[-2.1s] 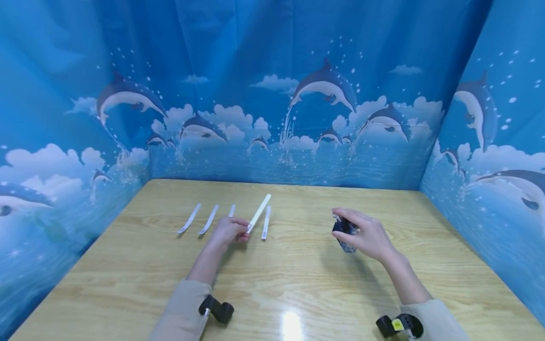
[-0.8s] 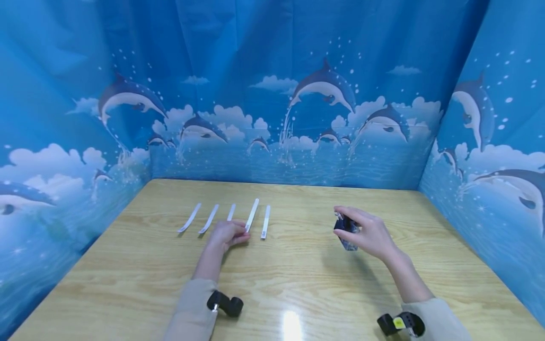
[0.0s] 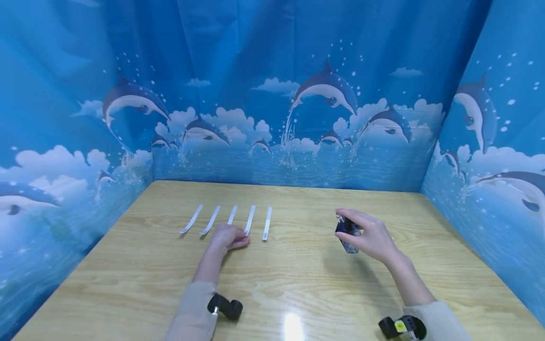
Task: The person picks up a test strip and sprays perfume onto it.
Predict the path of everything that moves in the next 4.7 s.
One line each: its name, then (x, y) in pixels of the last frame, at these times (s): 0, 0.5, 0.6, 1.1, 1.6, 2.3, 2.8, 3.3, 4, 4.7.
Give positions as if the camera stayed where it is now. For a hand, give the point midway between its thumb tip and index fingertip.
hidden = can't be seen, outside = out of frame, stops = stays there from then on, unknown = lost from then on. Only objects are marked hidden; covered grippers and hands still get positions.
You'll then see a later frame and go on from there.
white paper test strip: (267, 224) (267, 224) (267, 224) (267, 224) (267, 224) (267, 224) (268, 224) (268, 223) (275, 213) (285, 209)
left hand: (244, 233) (240, 230) (240, 229) (250, 225) (261, 232) (264, 237) (264, 240) (263, 237) (269, 231) (275, 231)

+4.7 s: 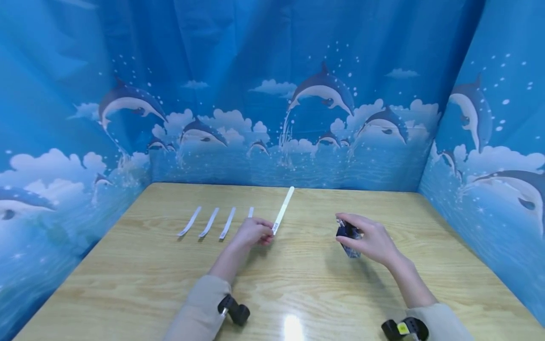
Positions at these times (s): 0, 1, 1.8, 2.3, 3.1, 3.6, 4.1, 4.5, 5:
white paper test strip: (284, 210) (303, 225) (311, 228) (312, 229) (308, 228) (307, 229) (306, 229) (306, 228) (296, 221)
dark glass perfume bottle: (347, 236) (346, 227) (344, 227) (346, 226) (347, 226) (347, 226) (348, 226) stops
left hand: (273, 232) (287, 246) (293, 249) (293, 248) (290, 249) (289, 249) (288, 249) (288, 249) (282, 242)
right hand: (337, 227) (336, 218) (332, 220) (333, 219) (337, 218) (335, 220) (337, 220) (339, 218) (344, 215)

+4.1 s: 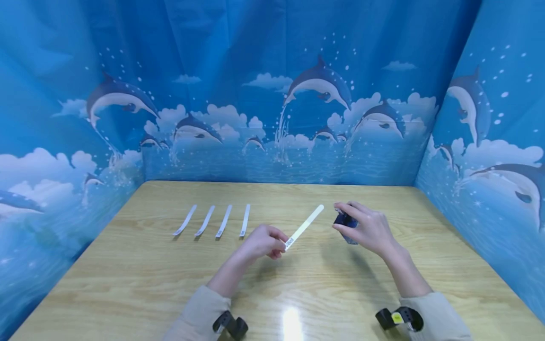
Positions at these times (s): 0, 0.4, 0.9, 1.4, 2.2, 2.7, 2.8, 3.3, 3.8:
white paper test strip: (304, 226) (304, 226) (293, 219) (276, 209) (275, 210) (272, 217) (273, 219) (268, 222) (268, 222)
dark glass perfume bottle: (346, 224) (347, 222) (350, 222) (353, 215) (357, 211) (351, 217) (351, 218) (348, 223) (346, 224)
left hand: (286, 247) (285, 247) (279, 240) (267, 230) (271, 227) (269, 232) (268, 233) (265, 235) (264, 236)
right hand: (334, 217) (337, 215) (342, 212) (347, 203) (358, 198) (354, 207) (353, 208) (349, 213) (348, 215)

